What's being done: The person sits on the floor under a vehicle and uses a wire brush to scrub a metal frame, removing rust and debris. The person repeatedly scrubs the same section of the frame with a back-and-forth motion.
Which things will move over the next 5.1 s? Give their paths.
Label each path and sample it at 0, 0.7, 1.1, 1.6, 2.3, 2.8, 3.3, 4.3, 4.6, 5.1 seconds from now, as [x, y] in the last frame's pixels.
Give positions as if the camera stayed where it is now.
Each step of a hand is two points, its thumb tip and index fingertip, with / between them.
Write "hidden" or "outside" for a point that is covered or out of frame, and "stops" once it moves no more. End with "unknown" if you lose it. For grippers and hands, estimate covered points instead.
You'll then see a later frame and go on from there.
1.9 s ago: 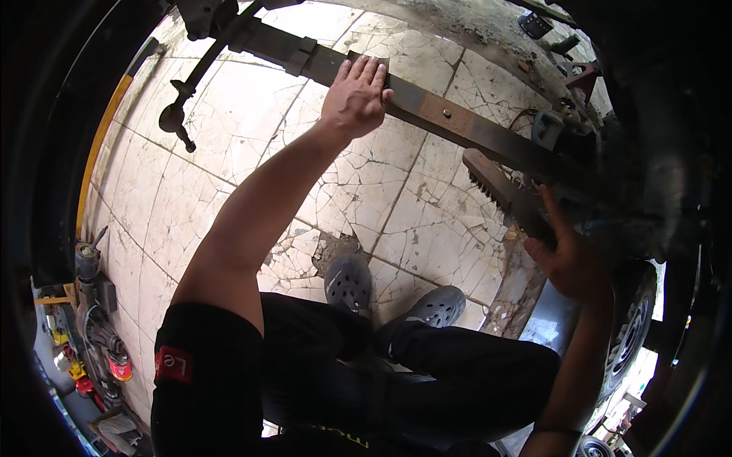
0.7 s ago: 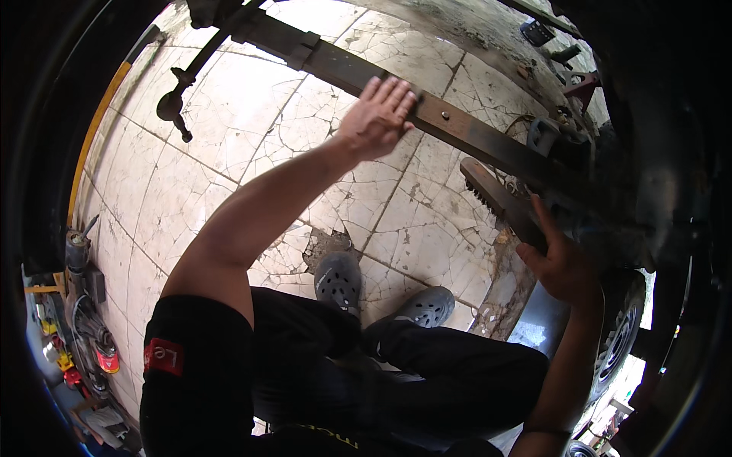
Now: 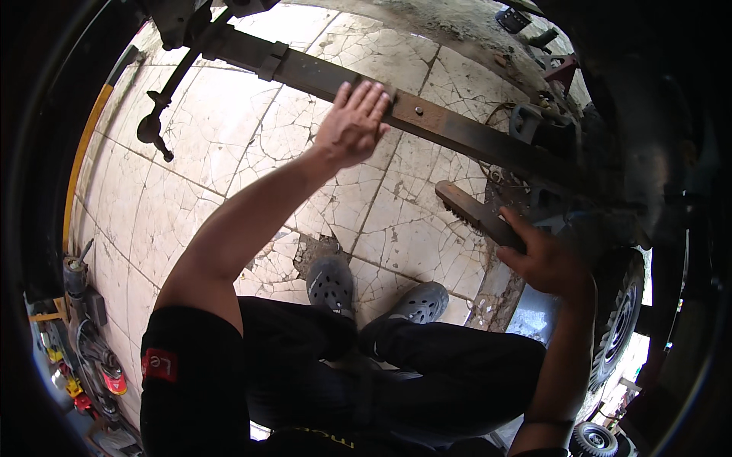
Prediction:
piece of sandpaper: [375, 93] [338, 67] [312, 60] [315, 61] [325, 67] [348, 83] [335, 69] [350, 78] [338, 66] [334, 67]
left hand: [387, 121]/[383, 91] [351, 95]/[347, 67] [326, 81]/[323, 57] [329, 83]/[324, 58] [339, 90]/[332, 64] [360, 111]/[355, 83] [346, 88]/[340, 65] [365, 101]/[358, 75] [348, 89]/[343, 63] [345, 86]/[341, 63]
right hand: [502, 251]/[508, 209] [507, 254]/[512, 215] [506, 256]/[509, 216] [506, 258]/[509, 216] [501, 260]/[503, 219] [506, 259]/[509, 219] [504, 260]/[509, 218] [500, 262]/[503, 223] stops

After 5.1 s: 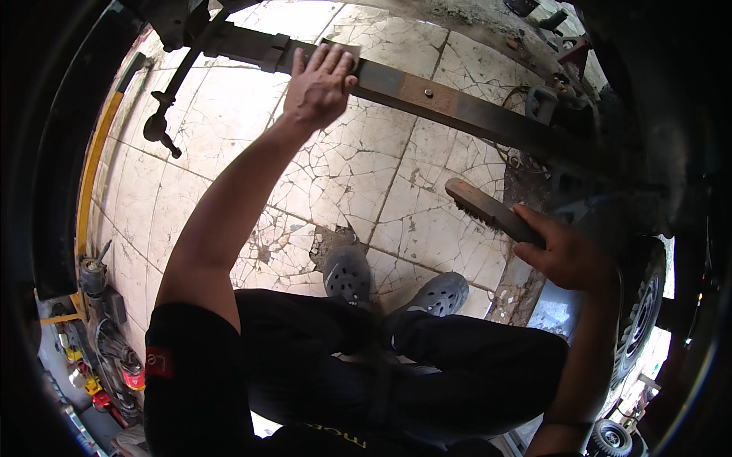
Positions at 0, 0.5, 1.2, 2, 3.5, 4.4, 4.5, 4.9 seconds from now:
piece of sandpaper: [340, 55] [379, 71] [367, 65] [395, 80] [341, 53] [399, 72] [405, 75] [396, 70]
left hand: [352, 73]/[347, 51] [382, 96]/[380, 71] [366, 89]/[367, 65] [395, 108]/[397, 82] [346, 71]/[341, 48] [406, 93]/[400, 69] [410, 98]/[405, 72] [401, 89]/[396, 64]

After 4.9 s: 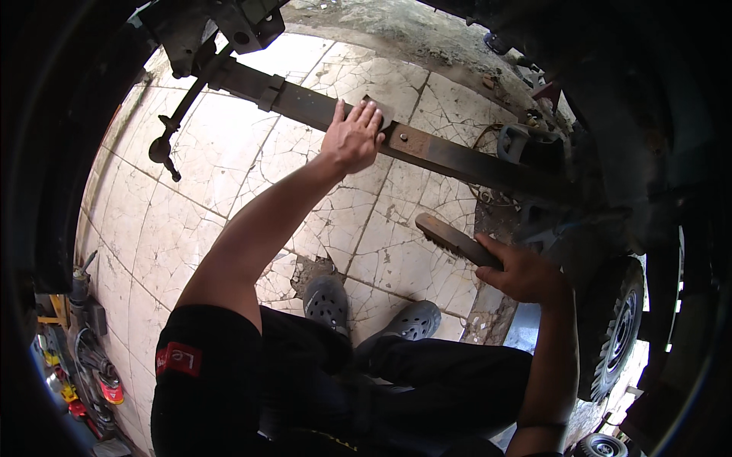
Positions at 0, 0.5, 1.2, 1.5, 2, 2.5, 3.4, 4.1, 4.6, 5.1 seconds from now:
wooden wire brush: [461, 242] [475, 200] [484, 177] [484, 177] [481, 176] stops
piece of sandpaper: [376, 114] [373, 124] [352, 107] [388, 133] [369, 119] [345, 108] [360, 117] [350, 111] [333, 101] [336, 105]
left hand: [380, 133]/[377, 109] [376, 148]/[372, 121] [358, 127]/[355, 104] [383, 154]/[384, 129] [366, 135]/[366, 113] [349, 128]/[346, 104] [358, 141]/[357, 114] [349, 132]/[347, 108] [337, 122]/[331, 99] [336, 124]/[330, 101]
right hand: [480, 273]/[484, 237] [492, 236]/[500, 199] [481, 225]/[501, 182] [476, 227]/[499, 184] [471, 227]/[495, 185] [474, 227]/[498, 185] stops

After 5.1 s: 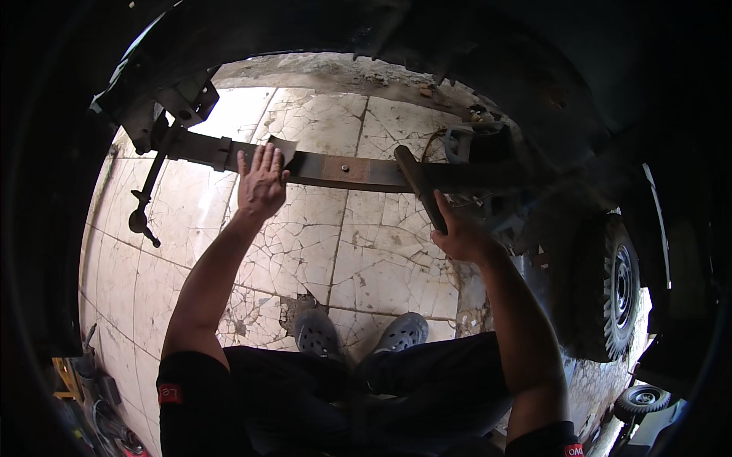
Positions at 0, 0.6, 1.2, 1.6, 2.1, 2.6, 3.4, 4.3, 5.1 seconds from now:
wooden wire brush: [422, 189] [419, 189] [419, 189] [418, 188] [419, 189] [413, 192] [417, 193] [408, 194] [410, 195]
piece of sandpaper: [281, 152] [325, 167] [279, 147] [309, 162] [323, 172] [330, 168] hidden [312, 157] [320, 159]
left hand: [285, 170]/[275, 149] [322, 189]/[318, 164] [285, 162]/[275, 143] [315, 183]/[305, 159] [333, 199]/[333, 172] [350, 194]/[339, 163] unknown
right hand: [433, 235]/[441, 188] [430, 236]/[438, 189] [432, 235]/[440, 190] [434, 234]/[439, 188] [434, 235]/[439, 190] [428, 239]/[433, 193] [434, 239]/[436, 193] [425, 241]/[427, 194] [426, 242]/[428, 196]

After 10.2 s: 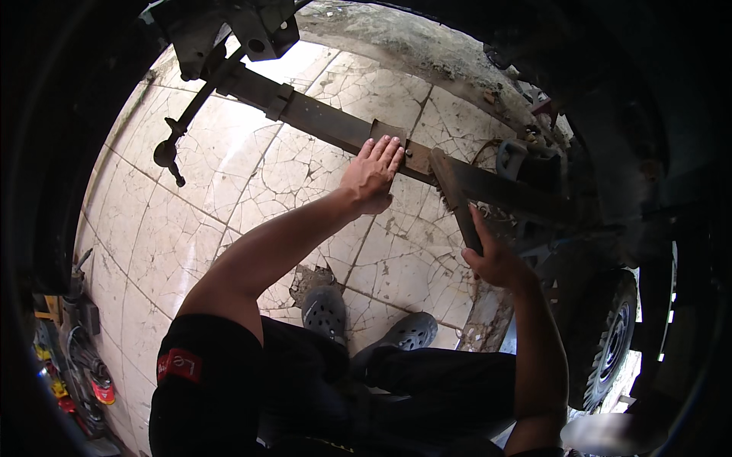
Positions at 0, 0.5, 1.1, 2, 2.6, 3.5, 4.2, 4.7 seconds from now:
piece of sandpaper: [388, 137] [390, 137] [384, 129] [376, 136] [380, 134] [372, 131] [385, 147] [382, 147]
left hand: [387, 189]/[399, 145] [382, 187]/[401, 147] [380, 176]/[396, 136] [370, 181]/[389, 143] [371, 183]/[387, 144] [384, 175]/[388, 123] [392, 191]/[398, 140] [386, 188]/[394, 136]

